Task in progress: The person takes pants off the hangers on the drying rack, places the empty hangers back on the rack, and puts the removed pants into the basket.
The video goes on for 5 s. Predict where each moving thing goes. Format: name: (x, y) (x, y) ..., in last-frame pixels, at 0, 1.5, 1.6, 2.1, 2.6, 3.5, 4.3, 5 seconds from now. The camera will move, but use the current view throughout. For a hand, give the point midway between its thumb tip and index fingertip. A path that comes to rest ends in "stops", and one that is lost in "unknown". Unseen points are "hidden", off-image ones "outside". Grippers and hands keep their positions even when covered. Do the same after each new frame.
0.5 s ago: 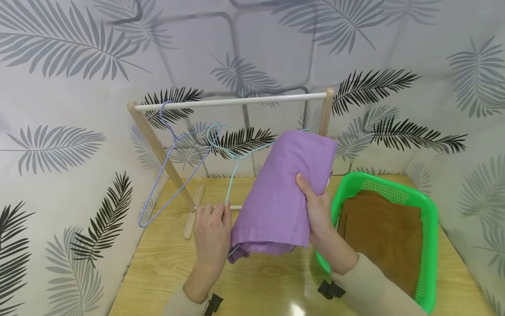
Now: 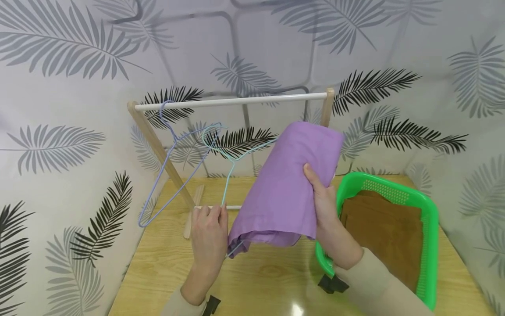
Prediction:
purple pants: (290, 186) (318, 183) (322, 183) (337, 193) (354, 206) (393, 204) (386, 193) (375, 192)
right hand: (304, 163) (328, 159) (333, 160) (349, 169) (366, 182) (400, 182) (391, 175) (379, 175)

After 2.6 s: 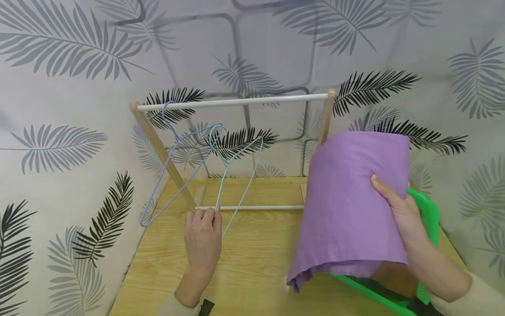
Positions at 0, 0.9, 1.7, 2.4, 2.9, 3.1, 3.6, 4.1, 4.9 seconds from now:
purple pants: (355, 206) (393, 204) (386, 193) (376, 193) (373, 200) (374, 203) (375, 208) (377, 214) (379, 219)
right hand: (366, 182) (400, 182) (391, 175) (379, 176) (377, 184) (379, 187) (382, 195) (387, 204) (396, 214)

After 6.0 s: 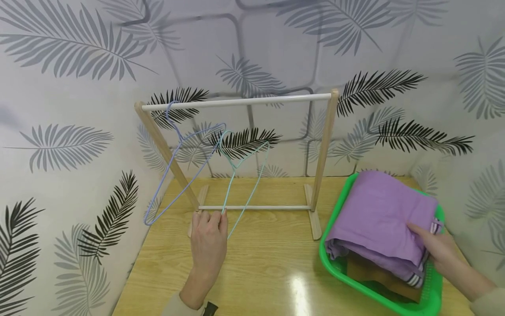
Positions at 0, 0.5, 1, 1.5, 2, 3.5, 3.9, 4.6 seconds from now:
right hand: (406, 222) (424, 216) (407, 189) (367, 192) (342, 200) (336, 223) (337, 223) (352, 201)

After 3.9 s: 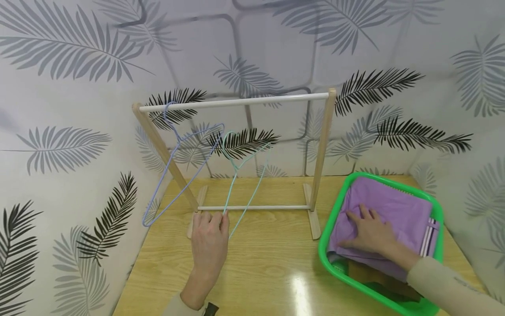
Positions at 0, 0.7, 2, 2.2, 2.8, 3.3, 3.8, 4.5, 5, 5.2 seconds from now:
right hand: (336, 222) (351, 200) (350, 206) (350, 207) (356, 207) (372, 221) (378, 240) (373, 245) stops

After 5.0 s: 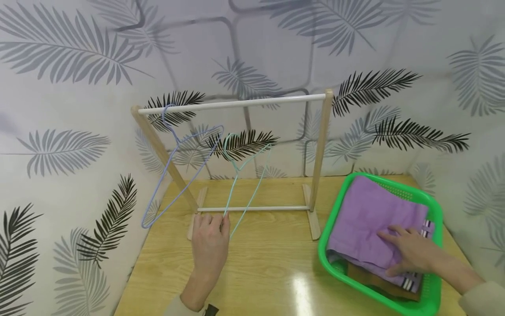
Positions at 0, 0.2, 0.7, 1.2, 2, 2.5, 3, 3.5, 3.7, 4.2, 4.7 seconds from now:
mint green hanger: (238, 174) (239, 174) (240, 173) (240, 173) (240, 173) (240, 173) (239, 173) (240, 173) (240, 173) (239, 167) (240, 154)
left hand: (229, 218) (230, 218) (231, 217) (230, 217) (231, 218) (230, 218) (230, 218) (230, 218) (230, 217) (228, 212) (228, 200)
right hand: (373, 245) (374, 245) (376, 234) (362, 205) (336, 169) (324, 155) (317, 151) stops

